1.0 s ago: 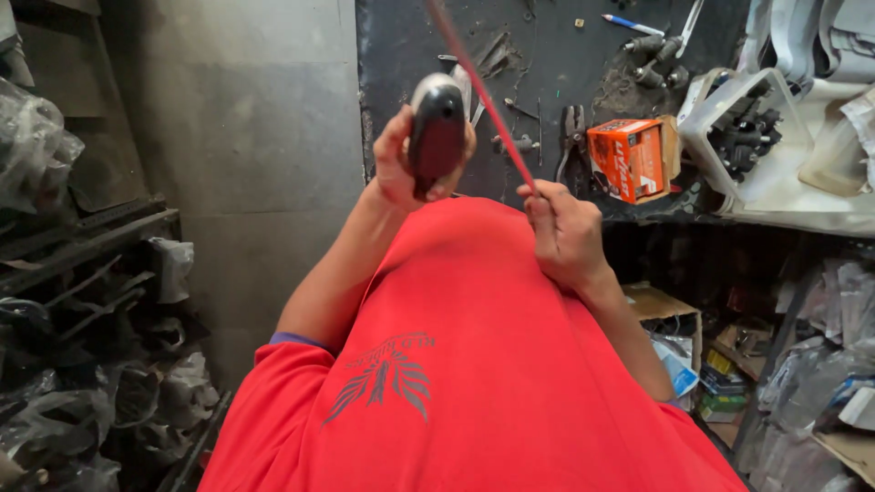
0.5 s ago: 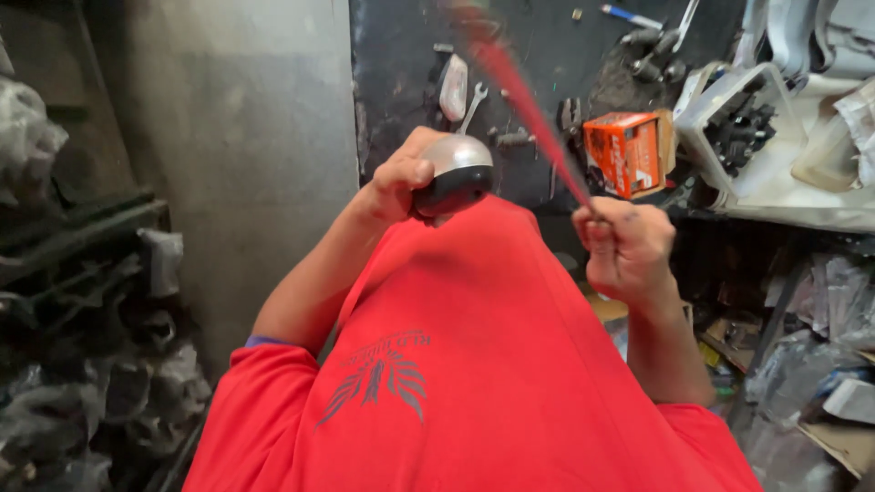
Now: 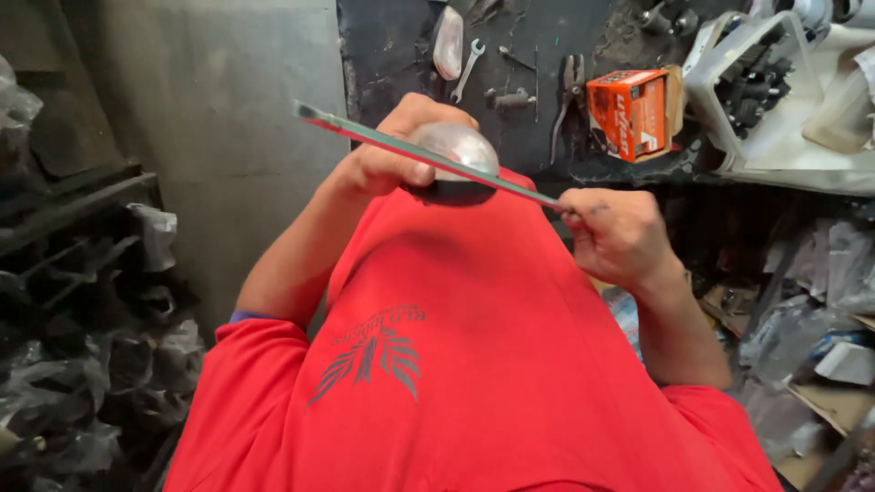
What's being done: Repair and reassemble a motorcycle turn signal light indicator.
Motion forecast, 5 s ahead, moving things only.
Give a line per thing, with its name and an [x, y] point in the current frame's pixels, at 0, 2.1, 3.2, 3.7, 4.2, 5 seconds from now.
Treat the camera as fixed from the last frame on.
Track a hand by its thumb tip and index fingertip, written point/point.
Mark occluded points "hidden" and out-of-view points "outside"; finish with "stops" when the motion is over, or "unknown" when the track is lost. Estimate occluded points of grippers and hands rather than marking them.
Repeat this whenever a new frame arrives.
black turn signal with clear lens: [454, 159] [468, 181] [474, 86] [479, 79] [457, 95] [496, 99]
long screwdriver with orange handle: [479, 176] [717, 256] [604, 222] [591, 212] [623, 192] [573, 160]
left hand: [422, 185]/[467, 172] [459, 224]/[456, 169] [476, 126]/[471, 105] [477, 121]/[470, 102] [422, 68]/[491, 103] [456, 79]/[506, 115]
right hand: [596, 213]/[586, 211] [826, 300]/[827, 266] [619, 265]/[610, 244] [618, 269]/[627, 253] [611, 246]/[618, 223] [625, 217]/[633, 187]

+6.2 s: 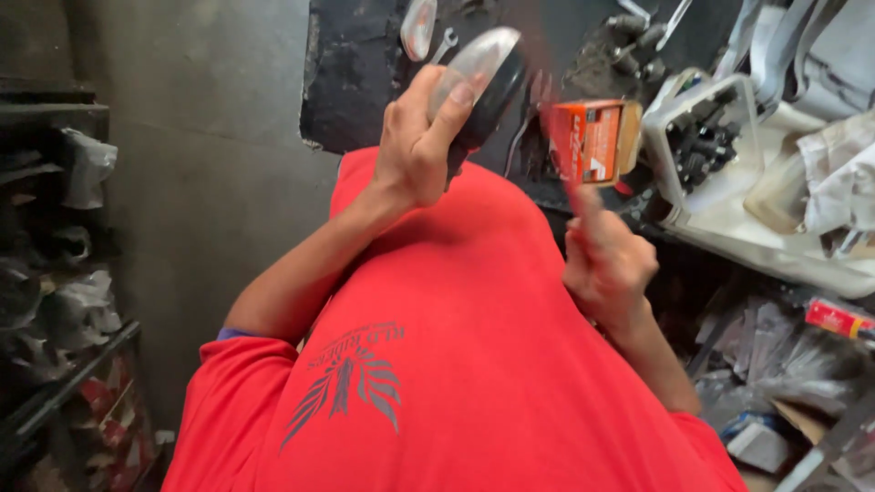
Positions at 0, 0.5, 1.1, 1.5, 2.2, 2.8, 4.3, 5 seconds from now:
black turn signal with clear lens: [481, 89] [498, 92] [521, 138] [523, 157] [535, 163] [506, 172] [528, 216] [487, 148]
long screwdriver with orange handle: [563, 150] [623, 148] [656, 157] [603, 129] [607, 125] [580, 137] [566, 161] [575, 104]
left hand: [459, 76]/[469, 88] [479, 103]/[477, 96] [490, 155]/[482, 112] [495, 165]/[497, 135] [512, 174]/[499, 154] [505, 210]/[495, 150] [495, 218]/[517, 209] [490, 200]/[485, 106]
right hand: [568, 211]/[565, 174] [578, 224]/[597, 194] [601, 186]/[622, 172] [565, 162]/[563, 114] [604, 152]/[575, 126] [513, 210]/[528, 135] [564, 265]/[526, 157] [571, 148]/[564, 111]

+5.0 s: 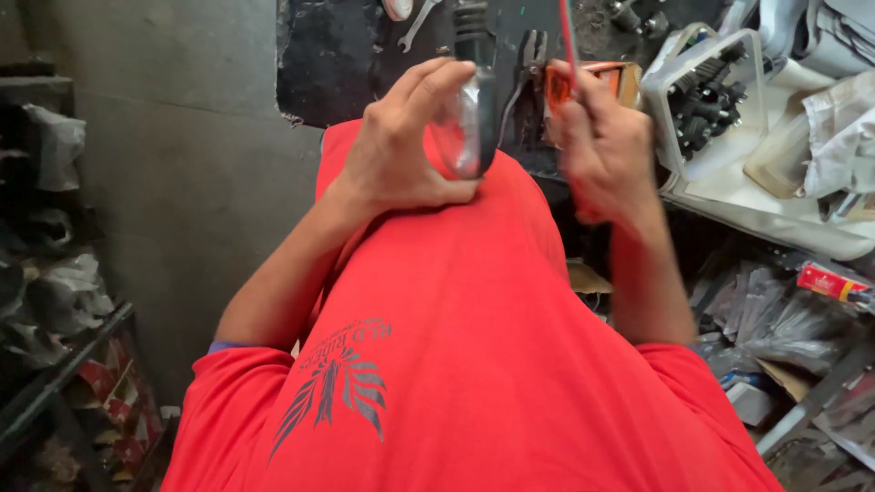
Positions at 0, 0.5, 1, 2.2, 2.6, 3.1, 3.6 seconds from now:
black turn signal with clear lens: [470, 109] [405, 114] [419, 125] [417, 124] [417, 128] [423, 122] [409, 122]
long screwdriver with orange handle: [570, 55] [553, 135] [514, 149] [497, 139] [488, 136] [503, 124] [488, 176]
left hand: [474, 168]/[467, 61] [414, 148]/[391, 77] [417, 154]/[407, 105] [414, 151]/[410, 107] [416, 159]/[412, 102] [431, 151]/[418, 98] [426, 154]/[398, 95]
right hand: [564, 107]/[557, 63] [622, 171]/[597, 136] [589, 183]/[558, 151] [571, 172]/[531, 137] [555, 174]/[514, 135] [544, 160]/[523, 126] [534, 242]/[517, 195]

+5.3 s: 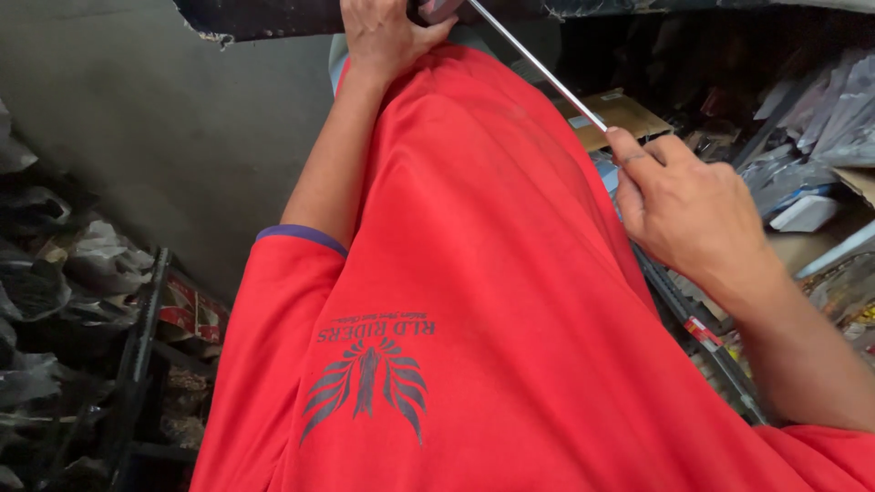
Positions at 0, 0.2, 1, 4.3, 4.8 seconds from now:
black turn signal with clear lens: [436, 10] [440, 12] [455, 21] hidden [445, 28]
long screwdriver with orange handle: [574, 101] [572, 85] [578, 5] [554, 94] [554, 114]
right hand: [625, 174]/[613, 131] [627, 149]/[614, 110] [640, 8]/outside [606, 149]/[592, 116] [602, 165]/[592, 132]

